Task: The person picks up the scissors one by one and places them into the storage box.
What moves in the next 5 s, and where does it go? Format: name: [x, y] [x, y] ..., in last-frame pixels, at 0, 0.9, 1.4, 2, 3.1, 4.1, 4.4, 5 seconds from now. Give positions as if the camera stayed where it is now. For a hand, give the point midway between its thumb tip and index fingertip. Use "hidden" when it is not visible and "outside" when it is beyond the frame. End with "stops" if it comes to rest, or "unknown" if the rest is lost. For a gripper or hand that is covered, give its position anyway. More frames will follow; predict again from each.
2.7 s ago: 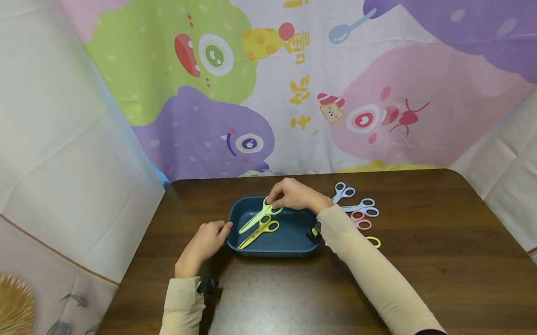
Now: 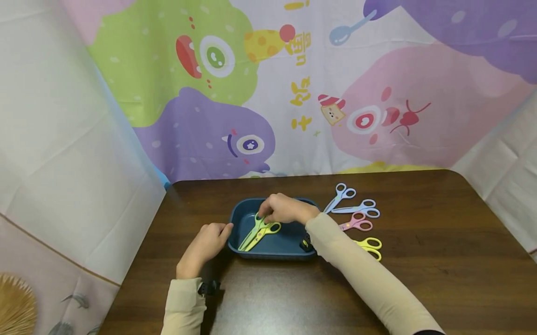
right hand: [260, 217] [277, 198] [292, 187] [298, 177] [338, 180] [356, 192] [358, 196] [358, 203]

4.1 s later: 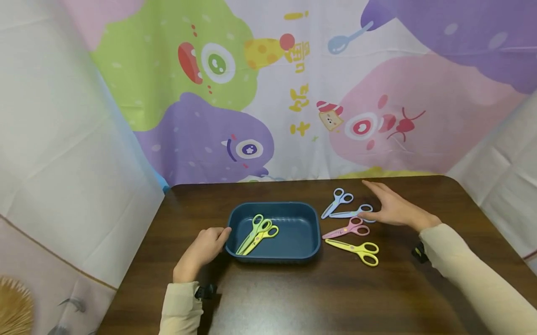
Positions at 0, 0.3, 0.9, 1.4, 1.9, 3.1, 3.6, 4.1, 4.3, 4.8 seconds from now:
light blue scissors: [353, 214] [353, 214] [353, 214] [353, 214] [354, 215] [359, 214] [367, 212] [364, 209] [362, 207] [356, 203]
right hand: [354, 196] [355, 201] [355, 207] [356, 209] [358, 209] [364, 209] [372, 207] [370, 205] [368, 203] [362, 199]

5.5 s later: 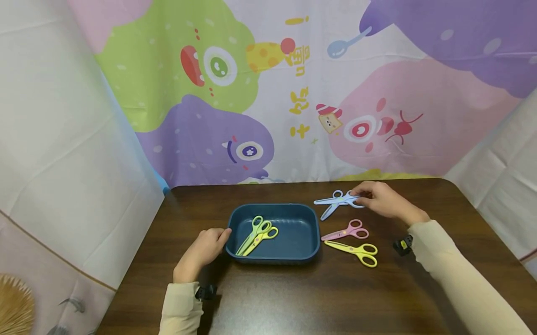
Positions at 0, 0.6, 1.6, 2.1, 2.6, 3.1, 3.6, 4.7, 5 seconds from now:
light blue scissors: [340, 200] [327, 198] [309, 200] [298, 202] [290, 207] [282, 214] [275, 218] [264, 227] [260, 231]
right hand: [347, 196] [334, 194] [317, 195] [306, 196] [297, 200] [290, 205] [283, 208] [272, 212] [268, 216]

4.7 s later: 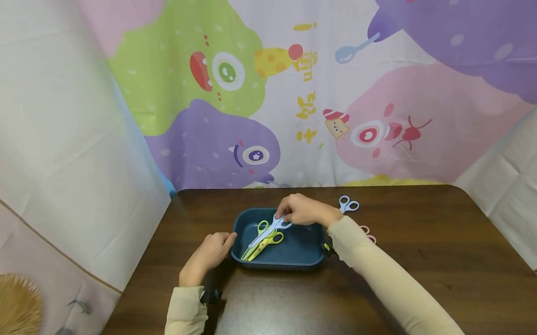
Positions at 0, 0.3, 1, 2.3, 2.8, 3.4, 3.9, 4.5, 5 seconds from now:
light blue scissors: [269, 231] [266, 235] [265, 240] [265, 243] [265, 245] [265, 247] stops
right hand: [277, 216] [274, 221] [271, 224] [268, 231] [269, 233] [271, 236] [270, 237] [264, 228] [269, 224]

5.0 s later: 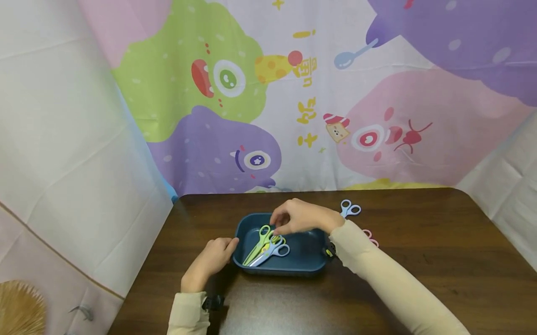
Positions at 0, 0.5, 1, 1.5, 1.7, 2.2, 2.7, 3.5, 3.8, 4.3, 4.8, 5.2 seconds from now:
right hand: [271, 228] [287, 220] [312, 213] [337, 211] [344, 212] [354, 213] [357, 219] [358, 235] stops

